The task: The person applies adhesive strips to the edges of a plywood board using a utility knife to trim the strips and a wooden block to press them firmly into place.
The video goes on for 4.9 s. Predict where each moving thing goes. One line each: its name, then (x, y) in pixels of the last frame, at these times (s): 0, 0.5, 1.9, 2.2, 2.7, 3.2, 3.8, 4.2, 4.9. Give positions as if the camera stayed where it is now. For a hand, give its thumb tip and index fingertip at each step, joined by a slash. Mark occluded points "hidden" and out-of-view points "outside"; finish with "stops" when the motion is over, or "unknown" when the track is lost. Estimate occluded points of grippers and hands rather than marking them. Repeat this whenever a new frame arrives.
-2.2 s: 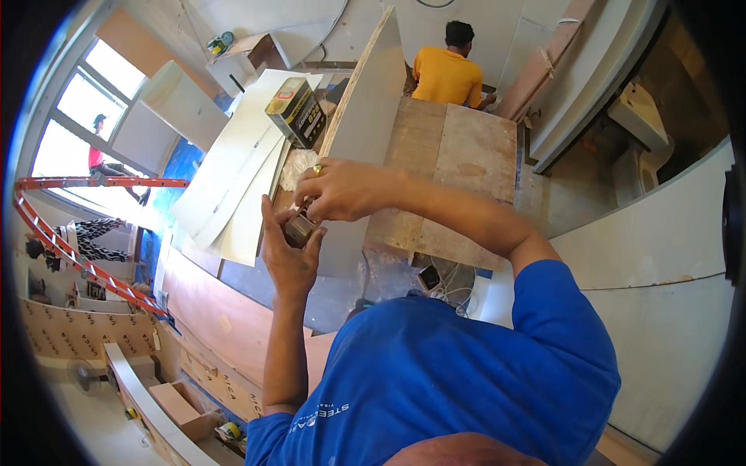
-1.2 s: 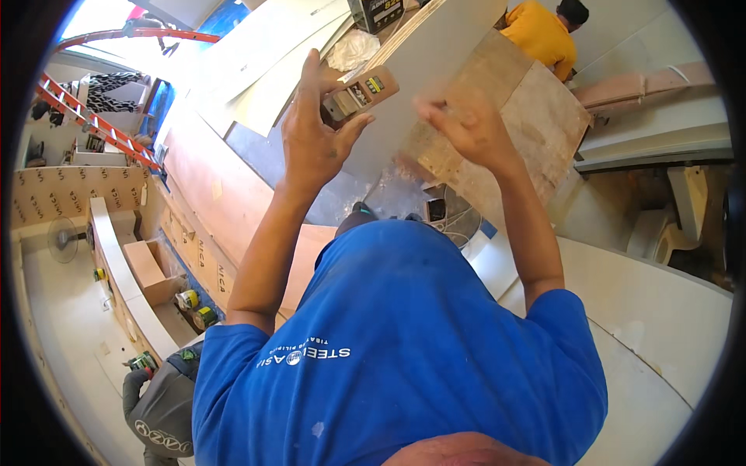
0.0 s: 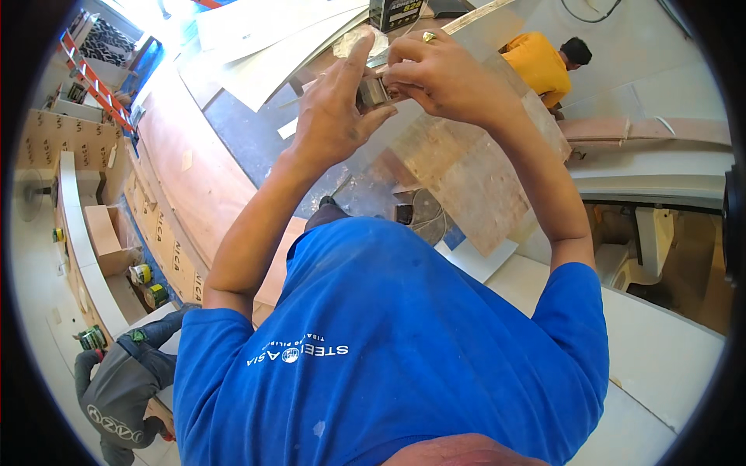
small wooden hand plane: (378, 90) (382, 94) (406, 93) (404, 90) (333, 70) (324, 80) (332, 84) (331, 87) (334, 97)
white laminated plywood board: (466, 41) (466, 41) (466, 41) (466, 41) (413, 97) (412, 91) (421, 68) (441, 57) (426, 62)
left hand: (388, 111)/(370, 35) (394, 110)/(379, 38) (401, 119)/(398, 53) (401, 110)/(383, 43) (317, 68)/(316, 61) (298, 73)/(327, 68) (313, 77)/(329, 69) (312, 81)/(326, 73) (343, 116)/(324, 78)
right hand: (399, 89)/(396, 83) (398, 87)/(398, 85) (416, 89)/(407, 65) (422, 104)/(408, 69) (440, 31)/(443, 16) (357, 128)/(347, 95) (415, 75)/(414, 52) (467, 31)/(468, 18) outside

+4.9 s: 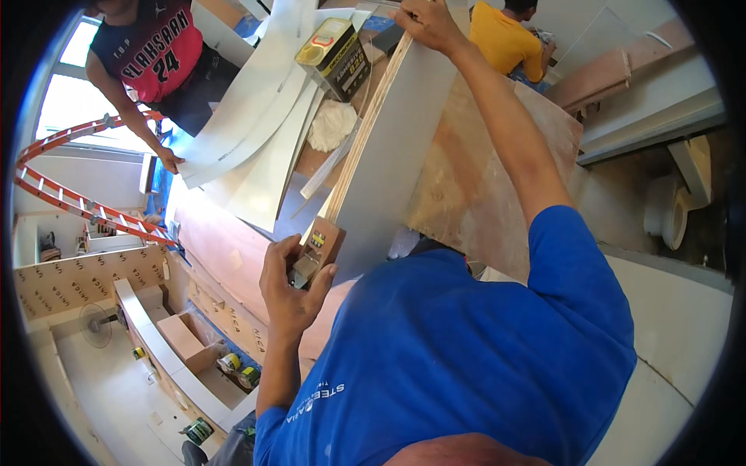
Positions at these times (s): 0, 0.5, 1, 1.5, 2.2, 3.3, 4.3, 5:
small wooden hand plane: (316, 253) (344, 201) (356, 206) (402, 118) outside outside (340, 72) outside
white laminated plywood board: (390, 140) (410, 105) (396, 140) (399, 132) (382, 120) (377, 106) (366, 114) (351, 102)
left hand: (331, 266)/(299, 240) (357, 216)/(335, 176) (366, 219)/(346, 178) (407, 137)/(399, 93) outside outside (348, 90)/(338, 47) outside
right hand: (399, 19)/(405, 15) outside outside outside outside outside outside outside

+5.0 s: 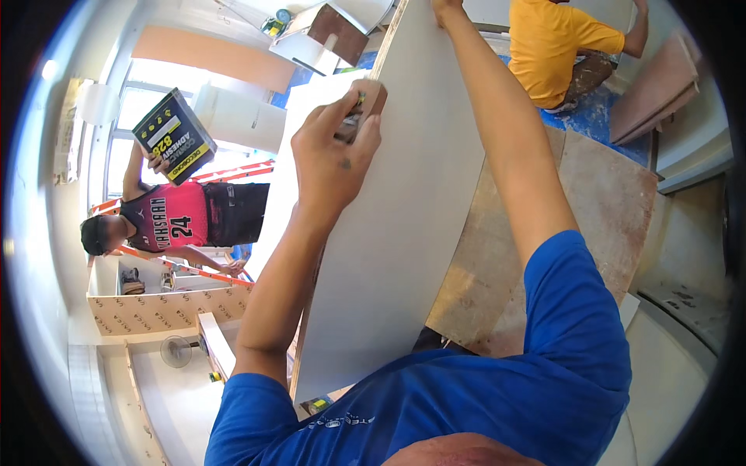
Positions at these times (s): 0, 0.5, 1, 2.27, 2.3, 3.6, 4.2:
small wooden hand plane: (360, 111) outside outside (395, 251) (393, 247) (379, 313) (380, 351)
white laminated plywood board: (396, 210) (401, 199) (410, 191) (443, 248) (443, 246) (417, 315) (445, 283)
left hand: (373, 121)/(353, 93) (436, 12)/(419, 0) outside (373, 248)/(399, 225) (370, 245)/(397, 225) (361, 315)/(381, 293) (401, 356)/(341, 328)
right hand: outside outside outside (464, 156)/(458, 123) (460, 173)/(453, 140) (374, 360)/(376, 328) (399, 360)/(376, 342)

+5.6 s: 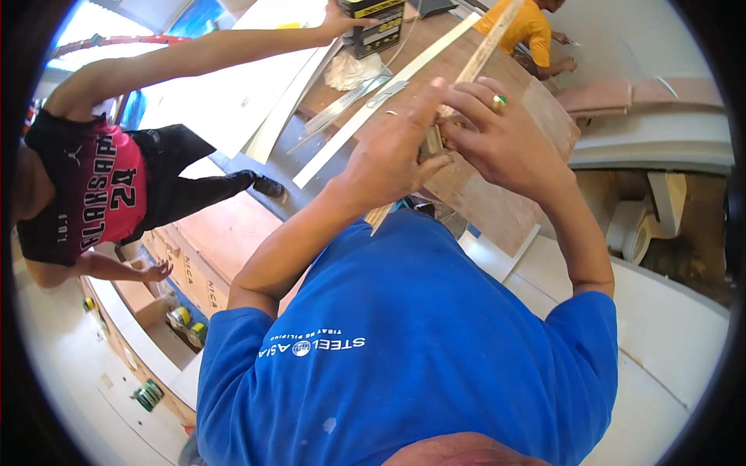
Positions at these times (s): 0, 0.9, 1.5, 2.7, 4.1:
small wooden hand plane: (437, 136) (436, 117) (472, 142) (445, 130) (397, 115)
white laminated plywood board: (457, 93) (457, 93) (469, 113) (462, 92) (452, 83)
left hand: (443, 162)/(438, 84) (446, 156)/(424, 66) (466, 173)/(456, 106) (399, 131)/(395, 105) (363, 223)/(354, 201)
right hand: (460, 146)/(456, 137) (455, 163)/(450, 124) (484, 110)/(479, 107) (496, 55)/(523, 51) (492, 41)/(507, 38)

